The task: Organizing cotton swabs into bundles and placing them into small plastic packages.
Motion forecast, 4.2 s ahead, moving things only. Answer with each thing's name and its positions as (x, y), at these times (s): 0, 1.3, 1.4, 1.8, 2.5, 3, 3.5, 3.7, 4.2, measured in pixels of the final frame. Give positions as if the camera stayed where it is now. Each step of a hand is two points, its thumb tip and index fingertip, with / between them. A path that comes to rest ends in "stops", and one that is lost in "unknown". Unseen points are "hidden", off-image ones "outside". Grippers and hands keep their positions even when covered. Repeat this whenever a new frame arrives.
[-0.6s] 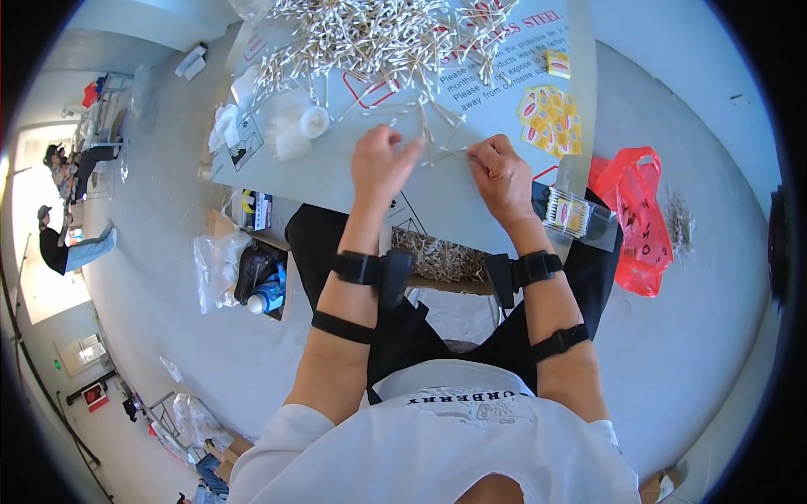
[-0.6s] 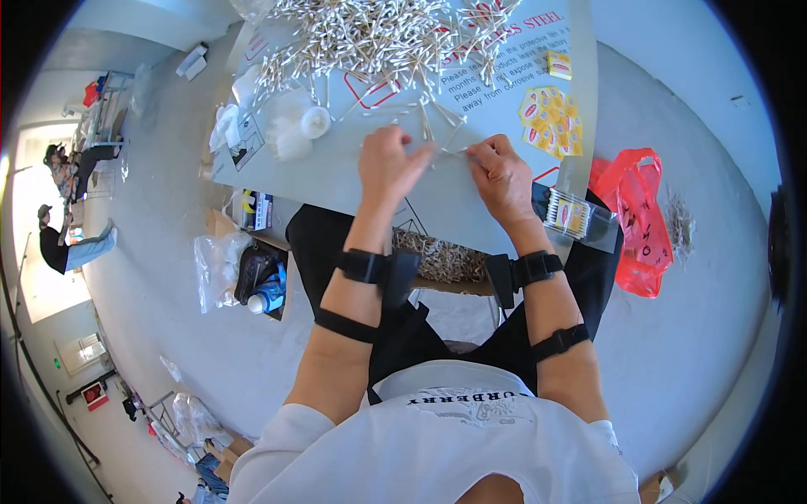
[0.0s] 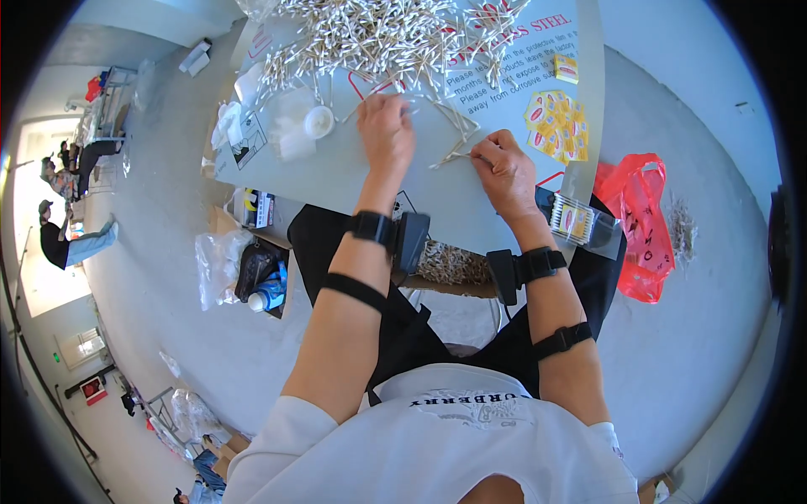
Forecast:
small bunch of cotton swabs: (454, 155) (478, 177) (479, 176) (478, 184) (473, 182) (484, 181) (486, 177) (480, 173) (486, 183)
left hand: (402, 118)/(403, 106) (448, 180)/(457, 156) (441, 172)/(451, 149) (458, 134)/(446, 130) (436, 122)/(443, 111) (463, 154)/(464, 149) (472, 162)/(470, 158) (472, 169)/(472, 166) (470, 173)/(468, 163)
right hand: (478, 166)/(478, 153) (500, 193)/(498, 161) (497, 193)/(496, 163) (489, 193)/(496, 176) (481, 188)/(490, 157) (481, 186)/(490, 157) (490, 169)/(501, 152) (489, 159)/(494, 150) (480, 143)/(473, 131)

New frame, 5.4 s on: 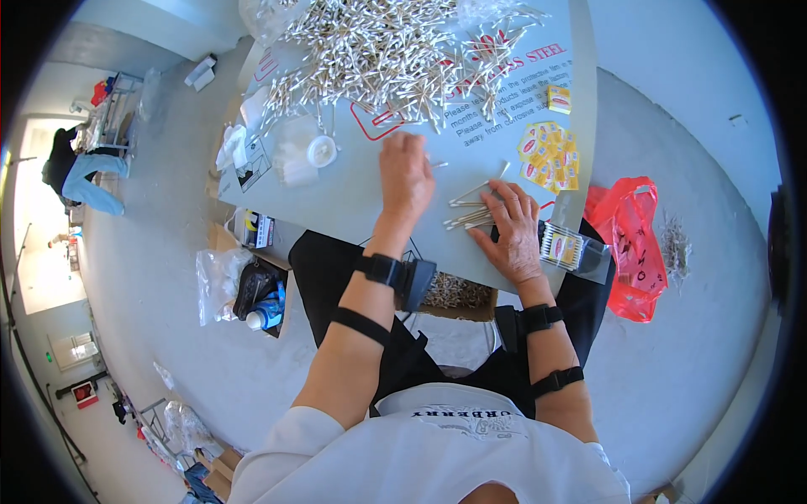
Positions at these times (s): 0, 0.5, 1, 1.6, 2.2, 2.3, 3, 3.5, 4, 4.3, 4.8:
small bunch of cotton swabs: (472, 214) (468, 214) (462, 209) (483, 208) (475, 201) (465, 202) (477, 206) (485, 211) (486, 212) stops
left hand: (416, 155)/(418, 143) (399, 141)/(399, 133) (435, 164)/(435, 161) (493, 219)/(469, 169) (480, 218)/(462, 173) (447, 206)/(433, 174) (454, 184)/(453, 157) (477, 208)/(465, 160) (486, 186)/(474, 152) (475, 185)/(474, 163) (442, 181)/(446, 162)
right hand: (475, 231)/(485, 194) (475, 230)/(486, 195) (468, 224)/(475, 204) (512, 201)/(503, 186) (493, 182)/(492, 179) (495, 187)/(494, 179) (503, 194)/(501, 177) (529, 189)/(523, 171) (529, 201)/(527, 180) (528, 199)/(526, 178) (517, 209)/(524, 188)

